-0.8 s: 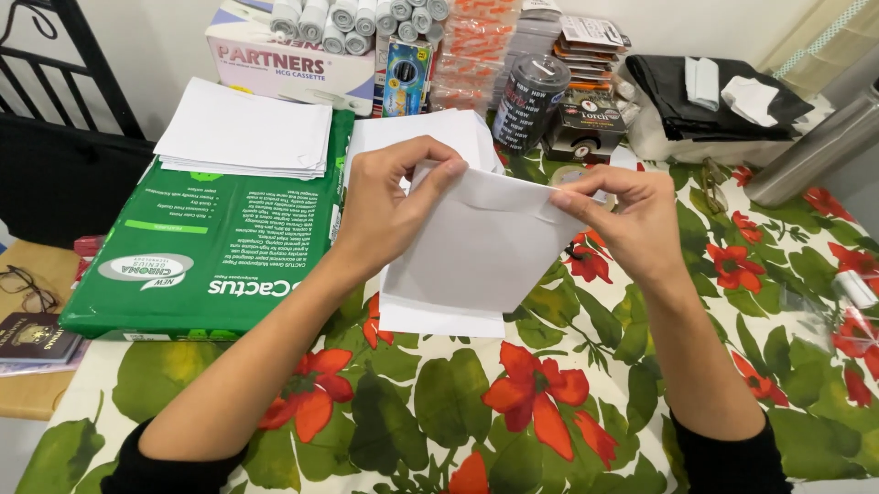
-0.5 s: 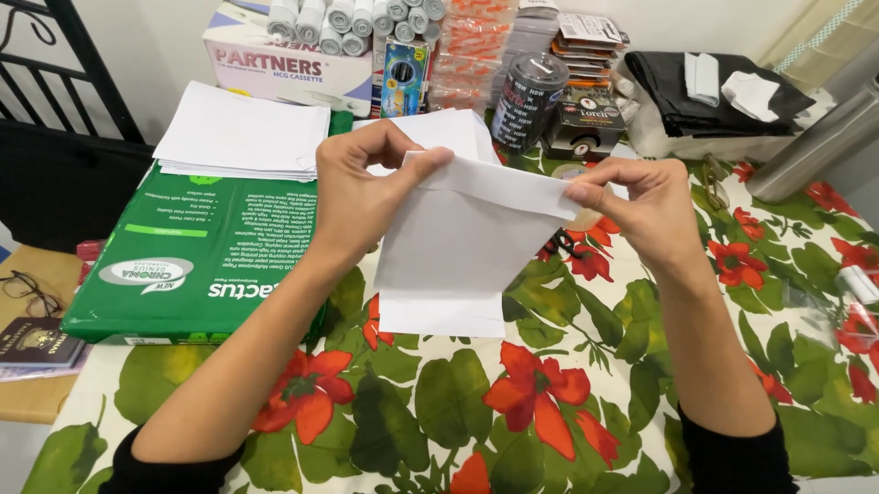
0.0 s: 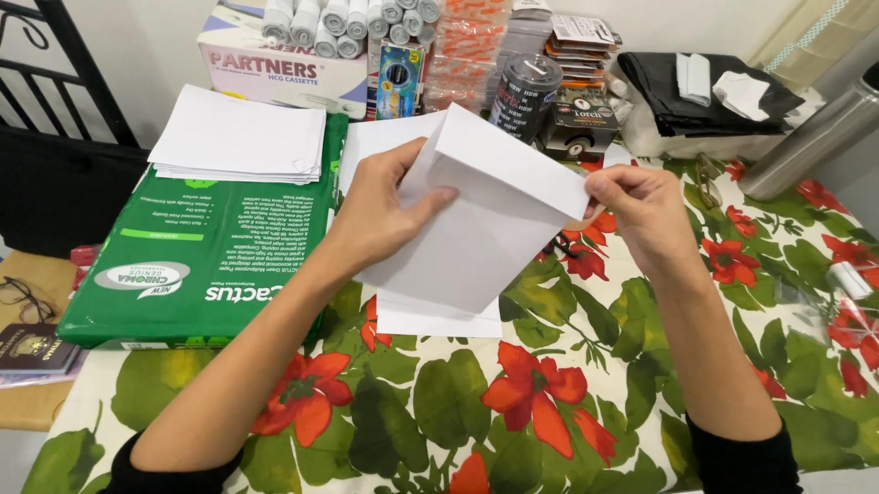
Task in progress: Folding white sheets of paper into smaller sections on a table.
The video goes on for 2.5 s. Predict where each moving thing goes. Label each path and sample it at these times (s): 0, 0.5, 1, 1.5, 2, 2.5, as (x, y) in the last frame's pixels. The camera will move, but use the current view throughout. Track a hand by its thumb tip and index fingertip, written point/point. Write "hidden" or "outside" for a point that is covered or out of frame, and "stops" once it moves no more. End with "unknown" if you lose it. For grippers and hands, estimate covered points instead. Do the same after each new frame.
white paper envelope: (467, 217) (494, 304) (413, 207) (406, 256) stops
left hand: (452, 188)/(454, 168) (497, 262)/(512, 251) (440, 247)/(464, 238) (445, 358)/(452, 307) (448, 358)/(458, 315) (446, 357)/(458, 317)
right hand: (585, 180)/(579, 186) (546, 233)/(548, 207) (524, 281)/(519, 277) (486, 312)/(474, 307) (476, 313)/(474, 307) (473, 307)/(477, 303)

